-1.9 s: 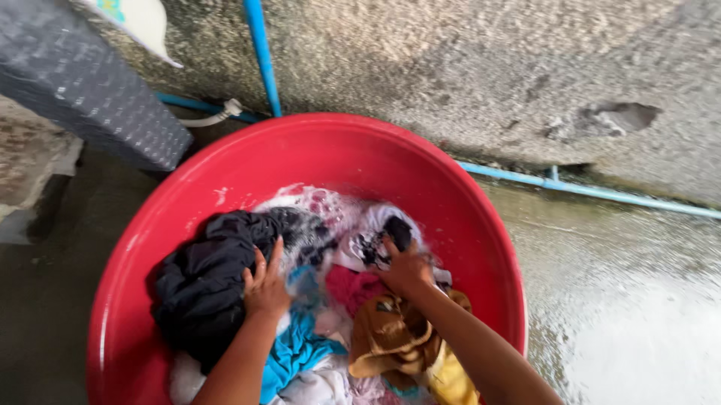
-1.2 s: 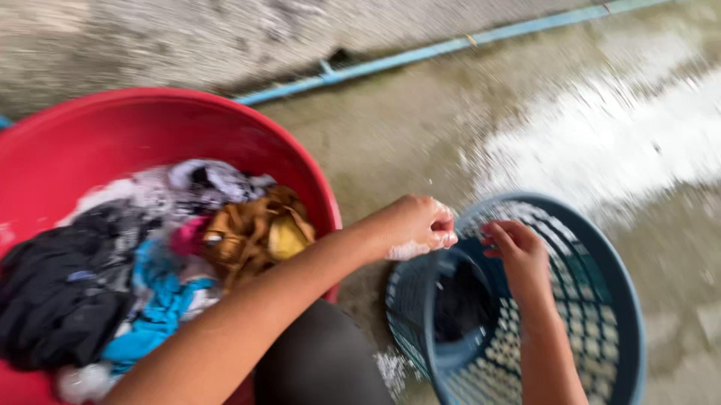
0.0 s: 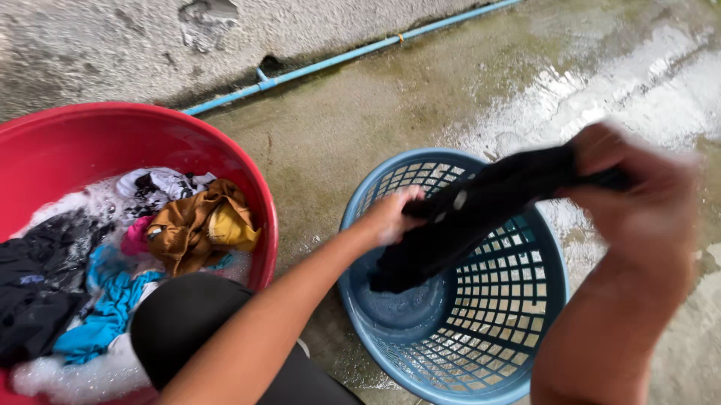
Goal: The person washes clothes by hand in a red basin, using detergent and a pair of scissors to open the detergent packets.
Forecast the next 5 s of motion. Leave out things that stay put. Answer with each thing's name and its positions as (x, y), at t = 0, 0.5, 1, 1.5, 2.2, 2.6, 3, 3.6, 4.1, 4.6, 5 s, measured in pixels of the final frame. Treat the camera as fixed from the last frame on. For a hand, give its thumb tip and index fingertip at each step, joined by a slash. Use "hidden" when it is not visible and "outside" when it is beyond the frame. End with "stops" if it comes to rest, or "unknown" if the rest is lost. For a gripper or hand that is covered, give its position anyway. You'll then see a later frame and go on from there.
black garment: (479, 208) (231, 146) outside (53, 210) (55, 217) (74, 219) (79, 224) (105, 192) stops
white printed shirt: (143, 323) (143, 323) (143, 323) (143, 323) (143, 323) (143, 323) (143, 323) (143, 323) (143, 323) (144, 304) (142, 306)
mustard brown garment: (203, 228) (203, 228) (203, 228) (203, 228) (203, 228) (203, 228) (203, 228) (203, 228) (203, 228) (203, 228) (216, 219)
turquoise garment: (107, 304) (107, 304) (107, 304) (107, 304) (107, 304) (107, 304) (107, 304) (107, 304) (86, 331) (101, 332) (99, 337)
dark grey garment: (43, 287) (43, 287) (43, 287) (43, 287) (1, 295) outside outside (28, 243) (13, 245) stops

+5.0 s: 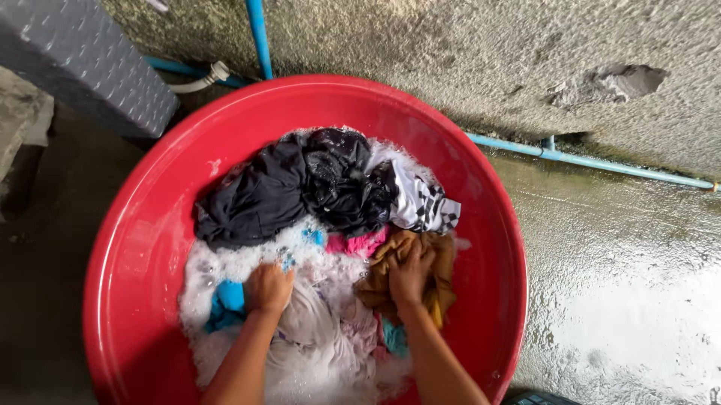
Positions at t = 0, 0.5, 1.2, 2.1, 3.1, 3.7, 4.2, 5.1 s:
black garment: (341, 180) (332, 180) (318, 198) (297, 222) (291, 206) (297, 198) (295, 207) (295, 207)
white printed shirt: (310, 326) (310, 326) (310, 326) (310, 326) (310, 326) (310, 326) (310, 326) (311, 306)
mustard brown garment: (411, 276) (414, 284) (414, 284) (414, 284) (414, 284) (416, 297) (422, 249) (421, 262)
turquoise garment: (231, 301) (224, 310) (224, 310) (224, 310) (224, 310) (224, 310) (230, 310) (247, 291)
black and white patterned garment: (419, 200) (396, 190) (400, 205) (400, 205) (373, 231) (382, 197) stops
dark grey garment: (250, 197) (250, 197) (260, 211) (235, 214) stops
left hand: (293, 269)/(278, 271) (344, 214)/(348, 165) (278, 225)/(231, 189) (281, 252)/(282, 237) (325, 260)/(312, 205) (320, 242)/(309, 201) (302, 265)/(264, 220) (293, 329)/(287, 281)
right hand: (390, 252)/(416, 234) (354, 211)/(380, 176) (327, 184)/(345, 147) (299, 260)/(285, 229) (329, 258)/(336, 231) (349, 286)/(379, 251) (369, 251)/(373, 216) (310, 302)/(316, 270)

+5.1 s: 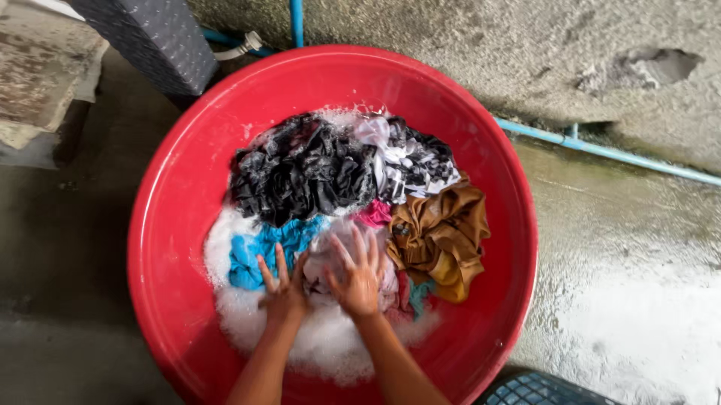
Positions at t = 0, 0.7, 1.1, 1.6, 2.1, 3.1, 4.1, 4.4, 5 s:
black garment: (327, 169) (327, 169) (327, 169) (329, 172) (350, 178) (321, 172) stops
white printed shirt: (332, 270) (340, 267) (333, 276) (337, 290) (337, 290) (337, 290) (324, 296) (335, 278) (348, 261)
mustard brown garment: (442, 236) (452, 233) (414, 254) (429, 276) (429, 276) (453, 265) (464, 231) stops
turquoise garment: (270, 253) (274, 247) (275, 265) (280, 266) (280, 266) (280, 266) (253, 275) (265, 283) (282, 248)
black and white patterned garment: (411, 161) (411, 161) (411, 161) (399, 168) (424, 185) (422, 153) stops
dark grey garment: (267, 177) (267, 177) (267, 177) (257, 187) (262, 190) (254, 187) stops
left hand: (311, 294)/(308, 248) (318, 268)/(309, 243) (324, 300)/(304, 272) (341, 211)/(318, 157) (343, 217)/(324, 189) (352, 245)/(336, 195) (313, 262)/(301, 233) (310, 261)/(307, 236) (325, 294)/(314, 273)
right hand: (330, 268)/(337, 237) (414, 233)/(446, 210) (387, 258)/(406, 247) (382, 195)/(417, 162) (392, 213)/(423, 170) (393, 245)/(399, 232) (319, 278)/(334, 243) (300, 323)/(310, 284) (360, 297)/(364, 286)

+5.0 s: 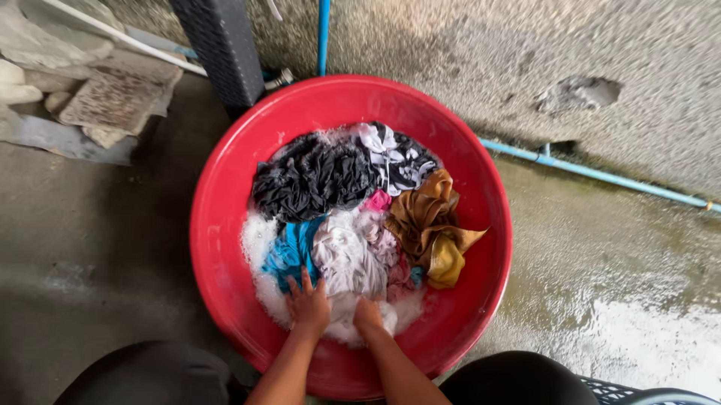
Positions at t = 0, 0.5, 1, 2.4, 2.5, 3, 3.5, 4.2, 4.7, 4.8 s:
white printed shirt: (347, 261) (378, 265) (424, 389) (370, 270) (376, 279) (377, 291) (383, 279) (366, 285) (358, 276) (359, 281)
left hand: (328, 298)/(320, 280) (361, 214)/(350, 213) (387, 199)/(398, 152) (353, 235)/(353, 226) (359, 233)/(362, 225) (331, 235)/(346, 232) (332, 249)/(326, 247) (326, 218)/(353, 221) (354, 231)/(366, 231) (352, 230)/(368, 232)
right hand: (358, 302)/(362, 294) (393, 208)/(390, 200) (638, 74)/(657, 56) (378, 237)/(385, 232) (393, 236)/(397, 222) (423, 236)/(422, 221) (447, 240)/(444, 223) (414, 255)/(401, 235) (371, 254)/(374, 251) (369, 256)/(369, 252)

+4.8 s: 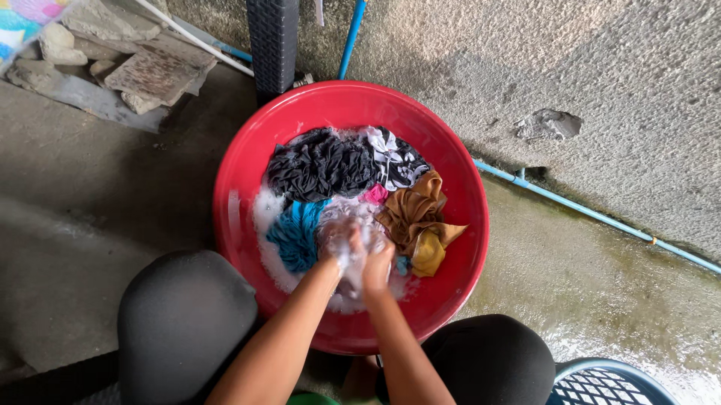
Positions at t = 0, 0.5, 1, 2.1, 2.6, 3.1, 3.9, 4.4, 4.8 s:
white printed shirt: (353, 242) (355, 243) (363, 235) (374, 221) (355, 238) (360, 227) (362, 230) (378, 173) (341, 216)
left hand: (348, 211)/(360, 218) (351, 199)/(359, 212) (335, 203)/(363, 214) (365, 167)/(388, 177) (348, 207)/(362, 211) (361, 194)/(371, 188) (360, 201)/(358, 203) (383, 124)/(366, 117) (339, 195)/(334, 188)
right hand: (360, 233)/(360, 231) (389, 239)/(387, 227) (401, 228)/(384, 211) (382, 237)/(376, 228) (358, 220)/(362, 216) (392, 208)/(384, 200) (370, 205)/(371, 200) (449, 141)/(441, 140) (377, 203)/(388, 191)

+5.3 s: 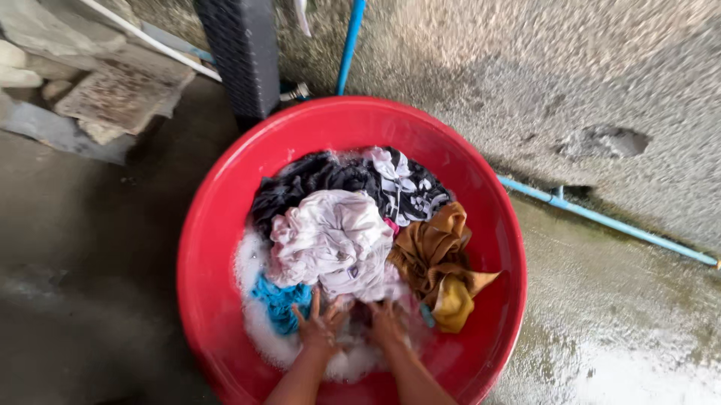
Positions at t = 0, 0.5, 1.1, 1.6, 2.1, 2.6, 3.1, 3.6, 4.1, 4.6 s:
white printed shirt: (332, 242) (332, 242) (332, 242) (332, 242) (332, 242) (347, 297) (334, 281) (336, 279) (348, 290) (337, 297)
left hand: (340, 335)/(348, 309) (299, 304)/(325, 288) (322, 306)/(328, 284) (328, 317)/(337, 288) (346, 321)/(346, 302) (359, 269)/(349, 260) (332, 268)/(326, 229) (353, 243)/(345, 217) (357, 207)/(349, 191) (341, 178)/(344, 167)
right hand: (368, 327)/(370, 306) (389, 281)/(399, 277) (358, 284)/(364, 265) (355, 317)/(354, 298) (365, 311)/(364, 303) (375, 257)/(383, 257) (379, 210)/(378, 185) unknown

